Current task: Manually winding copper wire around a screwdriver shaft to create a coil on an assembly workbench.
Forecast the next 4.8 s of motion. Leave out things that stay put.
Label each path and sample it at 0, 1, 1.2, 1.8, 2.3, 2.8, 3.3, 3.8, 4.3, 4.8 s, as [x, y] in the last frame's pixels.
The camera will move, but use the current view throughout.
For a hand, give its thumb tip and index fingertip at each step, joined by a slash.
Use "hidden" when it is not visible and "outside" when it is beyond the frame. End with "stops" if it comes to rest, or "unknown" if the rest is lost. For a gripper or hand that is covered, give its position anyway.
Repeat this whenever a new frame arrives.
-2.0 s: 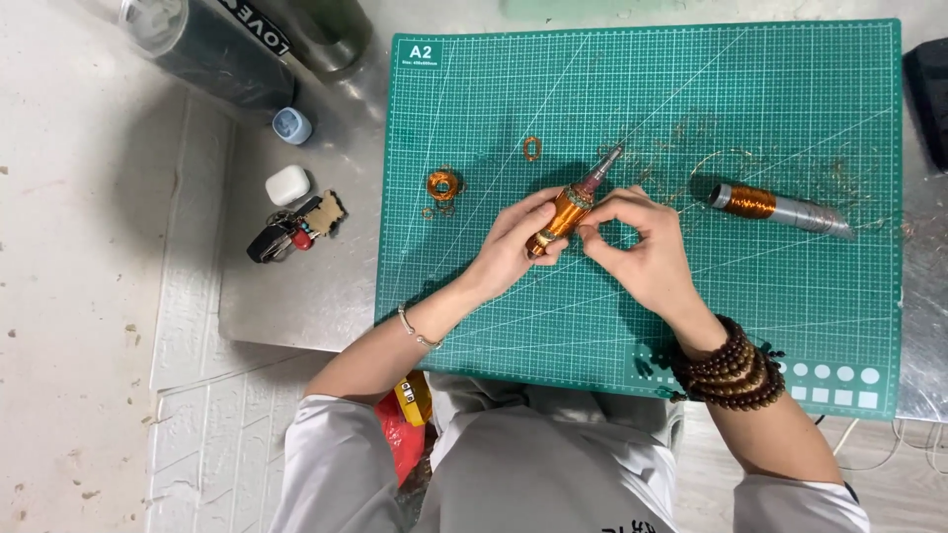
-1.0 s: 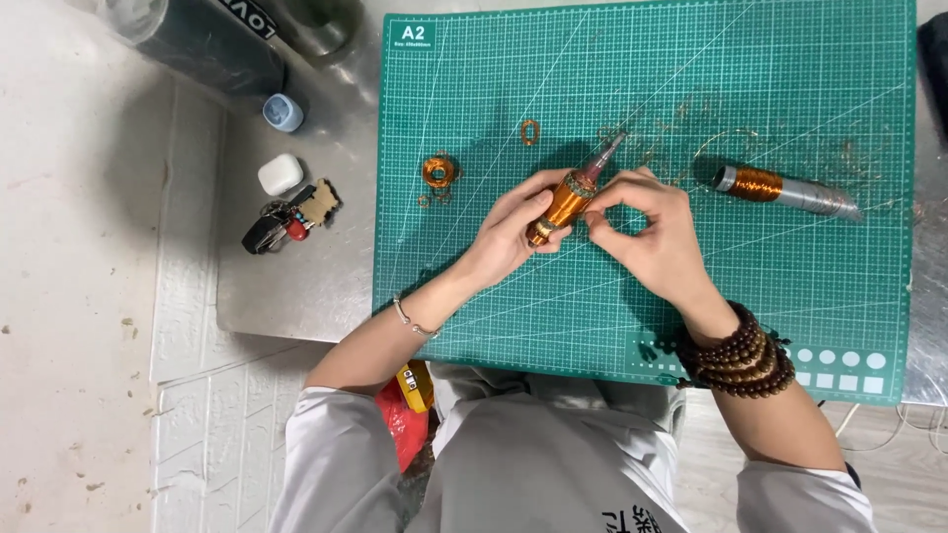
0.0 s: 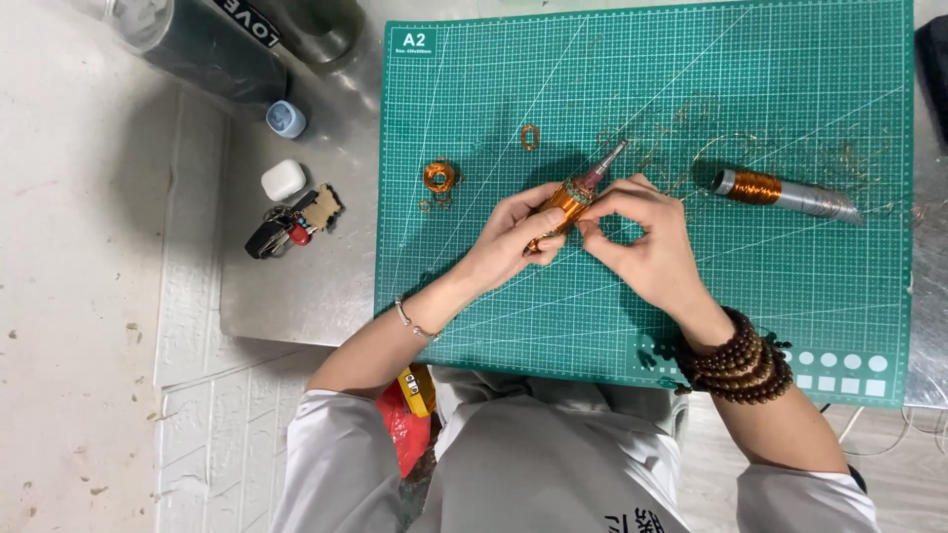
left hand: [561, 220]/[582, 189] [562, 206]/[581, 174] [569, 216]/[580, 178] [563, 215]/[572, 175] [560, 211]/[562, 163] [560, 211]/[564, 166] [566, 221]/[582, 184] [569, 218]/[586, 184] [556, 208]/[578, 178] [557, 213]/[564, 169]
right hand: [583, 224]/[574, 224] [583, 216]/[578, 219] [578, 215]/[574, 216] [579, 215]/[569, 218] [578, 212]/[572, 204] [581, 213]/[576, 216] [590, 228]/[580, 238] [592, 224]/[582, 227] stops

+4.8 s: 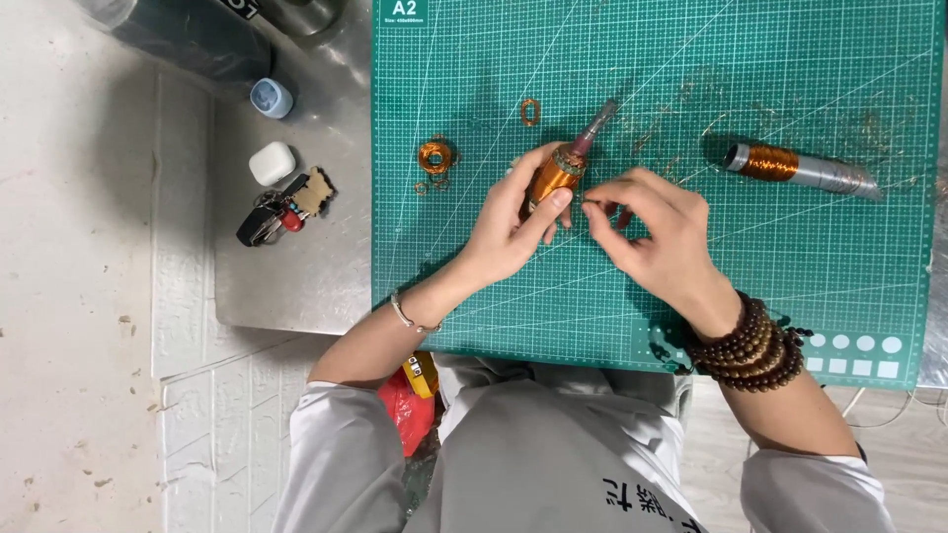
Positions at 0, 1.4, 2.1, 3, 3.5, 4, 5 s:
left hand: [561, 194]/[568, 147] [561, 193]/[556, 147] [568, 204]/[566, 157] [562, 211]/[564, 163] [562, 202]/[565, 153] [567, 197]/[570, 152] [560, 186]/[585, 158]
right hand: [585, 201]/[583, 202] [577, 201]/[575, 198] [586, 198]/[587, 197] [609, 221]/[602, 239] [617, 199]/[611, 190] [573, 210]/[568, 207] [603, 204]/[598, 210]

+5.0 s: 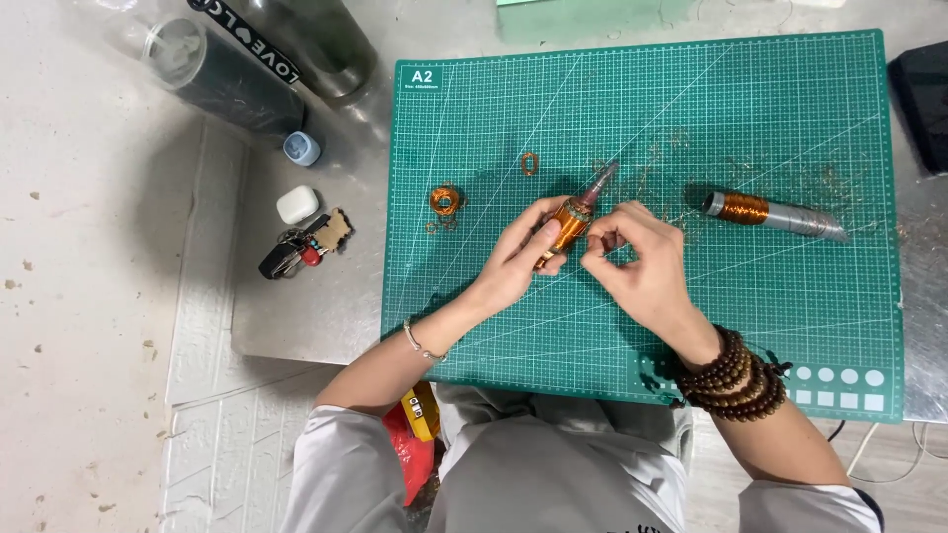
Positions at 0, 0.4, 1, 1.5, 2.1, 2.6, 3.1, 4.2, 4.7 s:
copper-wound screwdriver: [569, 221] [564, 221] [551, 209] [558, 212] [563, 218] [564, 227] [564, 224] [547, 218] [547, 208]
left hand: [556, 225]/[577, 202] [547, 222]/[572, 200] [537, 216]/[557, 192] [552, 223]/[561, 188] [561, 230]/[572, 194] [553, 234]/[575, 195] [553, 235]/[571, 196] [539, 228]/[557, 185] [544, 230]/[548, 181]
right hand: [594, 242]/[590, 247] [599, 237]/[594, 244] [602, 227]/[598, 231] [578, 240]/[569, 227] [588, 243]/[584, 244] [599, 244]/[595, 249] [610, 236]/[608, 239] [639, 218]/[640, 218] [570, 232]/[563, 217]

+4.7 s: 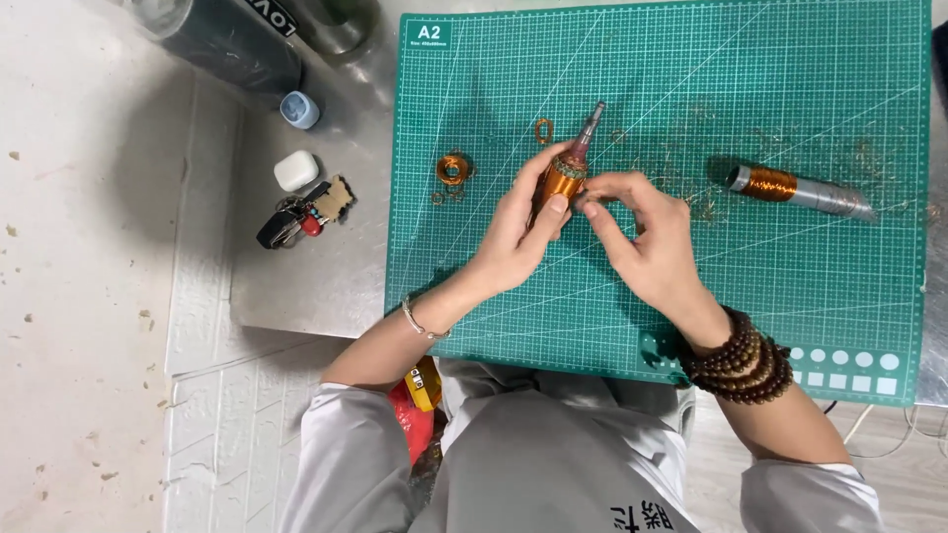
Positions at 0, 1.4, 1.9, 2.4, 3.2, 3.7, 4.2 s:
copper-wound screwdriver: [563, 176] [572, 193] [576, 191] [578, 196] [568, 189] [555, 177] [536, 170]
left hand: [559, 200]/[566, 148] [553, 198]/[581, 159] [562, 203]/[587, 161] [560, 201]/[593, 165] [561, 192]/[581, 147] [552, 181]/[573, 140] [546, 176]/[557, 127]
right hand: [588, 203]/[582, 186] [598, 206]/[592, 212] [589, 209]/[590, 216] [591, 217]/[592, 217] [603, 210]/[599, 220] [642, 191]/[639, 206] [662, 183]/[666, 191]

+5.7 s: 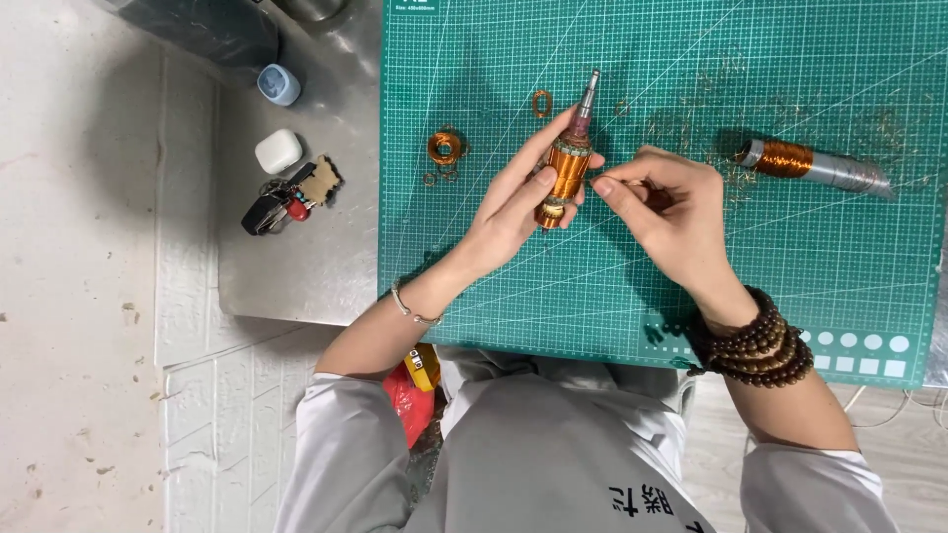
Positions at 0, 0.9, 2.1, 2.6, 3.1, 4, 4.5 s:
left hand: [550, 173]/[574, 111] [563, 179]/[590, 142] [559, 159]/[591, 147] [564, 169]/[587, 150] [572, 180]/[589, 155] [567, 173]/[592, 153] [561, 171]/[589, 154]

